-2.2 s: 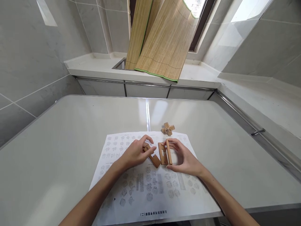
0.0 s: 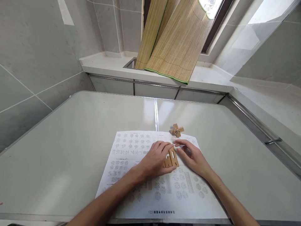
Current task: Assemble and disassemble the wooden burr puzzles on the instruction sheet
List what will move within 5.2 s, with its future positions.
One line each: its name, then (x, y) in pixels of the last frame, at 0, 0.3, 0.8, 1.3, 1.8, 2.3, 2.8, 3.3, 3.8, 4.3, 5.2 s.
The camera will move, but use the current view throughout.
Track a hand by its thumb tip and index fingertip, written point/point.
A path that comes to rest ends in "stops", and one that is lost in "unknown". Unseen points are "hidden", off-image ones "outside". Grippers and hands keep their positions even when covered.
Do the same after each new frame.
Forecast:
brown wooden slat with oval slot: (174, 157) (169, 152) (131, 133) (129, 131) stops
brown wooden slat with C notch: (168, 160) (163, 156) (126, 136) (124, 135) stops
brown notched wooden slat marked 3: (163, 164) (159, 160) (122, 140) (119, 138) (117, 137) stops
pale notched wooden block: (177, 131) (177, 131) (177, 131) (177, 131) (177, 131) (173, 127) (168, 133) (164, 142) (167, 150) (168, 148) (170, 145)
pale notched wooden block: (176, 130) (176, 130) (176, 130) (176, 130) (176, 130) (172, 125) (166, 132) (163, 143) (166, 151) (165, 149) (164, 144)
pale notched wooden block: (175, 132) (175, 132) (175, 132) (175, 132) (175, 132) (171, 129) (165, 133) (161, 142) (164, 148) (162, 150) (160, 146)
left hand: (177, 169)/(178, 147) (169, 163)/(171, 142) (134, 140)/(129, 127) (131, 139)/(128, 126) (157, 145)/(159, 140) (158, 145)/(161, 143) (162, 146)/(161, 138) (167, 153)/(164, 136) (171, 165)/(169, 144) (172, 162)/(166, 143) (170, 155)/(165, 138)
right hand: (179, 149)/(175, 143) (178, 149)/(174, 144) (178, 149)/(174, 145) (179, 150)/(175, 147) (180, 148)/(176, 143) (177, 138)/(170, 133) (173, 141)/(167, 137) (176, 142)/(172, 143) (170, 156)/(168, 157) (168, 157)/(171, 156) (169, 149)/(167, 148)

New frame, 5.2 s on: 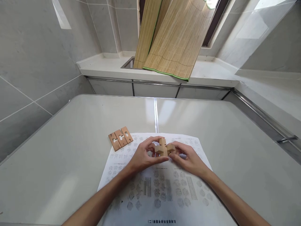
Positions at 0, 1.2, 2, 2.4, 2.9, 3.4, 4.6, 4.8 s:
pale notched wooden block: (169, 148) (169, 147) (166, 147) (166, 145) (163, 147) (163, 148) (162, 142) (161, 141)
pale notched wooden block: (163, 148) (162, 146) (158, 147) (155, 146) (156, 147) (154, 144) (152, 135) (152, 135)
pale notched wooden block: (159, 149) (155, 146) (152, 149) (150, 148) (151, 152) (148, 150) (142, 139) (145, 136)
left hand: (169, 160)/(164, 141) (169, 158)/(162, 140) (163, 156)/(158, 140) (160, 154)/(155, 139) (161, 154)/(155, 139) (150, 151)/(152, 143) (148, 147)/(144, 130) (151, 146)/(148, 128)
right hand: (168, 154)/(166, 151) (170, 150)/(170, 148) (170, 150)/(169, 149) (170, 149)/(172, 149) (167, 156)/(168, 154) (168, 154)/(168, 153) (169, 149)/(160, 144) (169, 149)/(159, 141)

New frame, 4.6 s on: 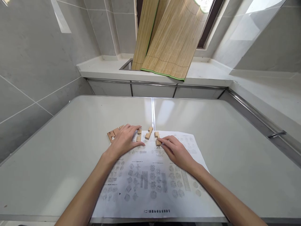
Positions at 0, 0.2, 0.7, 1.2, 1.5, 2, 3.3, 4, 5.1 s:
brown wooden slat with oval slot: (122, 127) (122, 127) (122, 127) hidden hidden hidden (122, 133) stops
brown wooden slat with C notch: (116, 131) (116, 131) (116, 131) (116, 131) hidden hidden (117, 138) (117, 140) (118, 140)
brown notched wooden slat marked 3: (111, 136) (111, 136) (111, 136) (111, 136) (111, 136) hidden (112, 141) stops
pale notched wooden block: (158, 139) (157, 137) (156, 135) (141, 125) (136, 125) hidden (135, 128) stops
pale notched wooden block: (149, 133) (149, 133) (152, 134) (137, 125) (133, 126) hidden (131, 130) stops
pale notched wooden block: (139, 136) (142, 133) (147, 132) (134, 126) (130, 127) hidden (128, 132) stops
left hand: (145, 144)/(142, 128) (148, 142)/(145, 126) (158, 144)/(157, 129) (145, 132)/(138, 125) (141, 133)/(131, 128) (139, 135)/(141, 128) (124, 146)/(120, 127) (127, 144)/(123, 128) (126, 146)/(123, 130)

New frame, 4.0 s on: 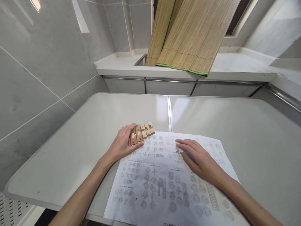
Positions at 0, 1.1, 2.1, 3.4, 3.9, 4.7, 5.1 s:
brown wooden slat with oval slot: (139, 134) (138, 136) (133, 136) (198, 146) (202, 140) (198, 141) (192, 143)
brown wooden slat with C notch: (133, 139) (134, 138) (127, 137) (177, 156) (177, 148) stops
brown notched wooden slat marked 3: (129, 142) (130, 140) (122, 137) (174, 157) (170, 149) (170, 141) (186, 151)
left hand: (142, 144)/(138, 126) (141, 145)/(138, 128) (136, 144)/(132, 127) (183, 176)/(185, 141) (169, 153)/(160, 152) (168, 145)/(161, 153) (179, 153)/(182, 164)
right hand: (184, 153)/(175, 147) (185, 153)/(176, 147) (186, 153)/(176, 148) (197, 136)/(189, 140) (211, 129)/(192, 135) (205, 132)/(191, 134) (199, 137)/(185, 138)

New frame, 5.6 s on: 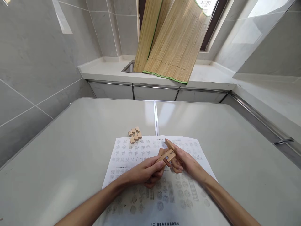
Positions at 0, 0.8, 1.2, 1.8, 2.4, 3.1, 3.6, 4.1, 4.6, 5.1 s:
brown wooden slat with oval slot: (172, 146) (174, 150) (173, 151) (175, 150) (166, 151) (163, 150) (162, 152) (162, 152) (156, 144) (156, 144)
brown wooden slat with C notch: (161, 153) (161, 153) (161, 153) (161, 153) hidden hidden hidden hidden (160, 162) (171, 145)
brown notched wooden slat marked 3: (167, 156) (168, 158) (166, 160) (165, 156) (167, 153) (163, 147) (163, 147) (163, 147) (155, 141) (156, 140)
left hand: (167, 162)/(165, 170) (168, 163)/(170, 170) (168, 164)/(168, 172) (167, 160)/(169, 166) (166, 158)/(162, 167) (163, 154)/(165, 160) (163, 155)/(165, 161) (163, 154)/(164, 160) (159, 148)/(158, 156) (159, 147)/(161, 155)
right hand: (176, 147)/(163, 141) (182, 150)/(167, 140) (171, 158)/(166, 141) (172, 154)/(169, 138) (169, 160)/(162, 143) (172, 160)/(165, 151) (173, 159)/(165, 153) (172, 159)/(165, 153) (161, 177)/(158, 149) (171, 152)/(172, 139)

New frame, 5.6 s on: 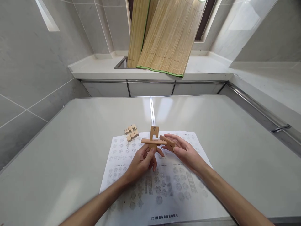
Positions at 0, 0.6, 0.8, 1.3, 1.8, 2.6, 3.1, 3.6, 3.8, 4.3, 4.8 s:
brown wooden slat with oval slot: (154, 142) (159, 148) (159, 149) (162, 151) (165, 149) (188, 130) (189, 129) (186, 129) stops
brown wooden slat with C notch: (168, 142) (165, 152) (165, 153) (166, 154) (169, 151) (191, 131) (189, 129) (183, 129) stops
brown notched wooden slat marked 3: (154, 138) (160, 144) (160, 145) (163, 147) (165, 146) (188, 128) (188, 128) (185, 127) stops
pale notched wooden block: (135, 130) (135, 130) (135, 130) (135, 130) (135, 130) (136, 132) (136, 133) (146, 141) (160, 157) (160, 156) (166, 148)
pale notched wooden block: (132, 132) (132, 132) (132, 132) (132, 132) (132, 132) (132, 135) (132, 135) (142, 143) (154, 159) (155, 156) (155, 154)
pale notched wooden block: (128, 135) (128, 135) (128, 135) (128, 135) (128, 135) (129, 137) (130, 139) (138, 146) (149, 161) (148, 156) (151, 151)
left hand: (157, 147)/(161, 147) (161, 154)/(157, 167) (161, 156)/(158, 167) (162, 159)/(158, 169) (163, 159)/(163, 168) (140, 138)/(139, 128) (138, 136)/(137, 127) (148, 145)/(148, 133) (162, 165)/(164, 147) (152, 168)/(153, 148) (156, 163)/(155, 141)
right hand: (171, 147)/(164, 136) (165, 160)/(163, 139) (165, 160)/(164, 139) (166, 161)/(164, 139) (170, 156)/(167, 137) (184, 130)/(194, 127) (186, 129)/(193, 127) (191, 130)/(197, 124) (184, 137)/(185, 132) (162, 167)/(158, 146) (165, 159)/(164, 138)

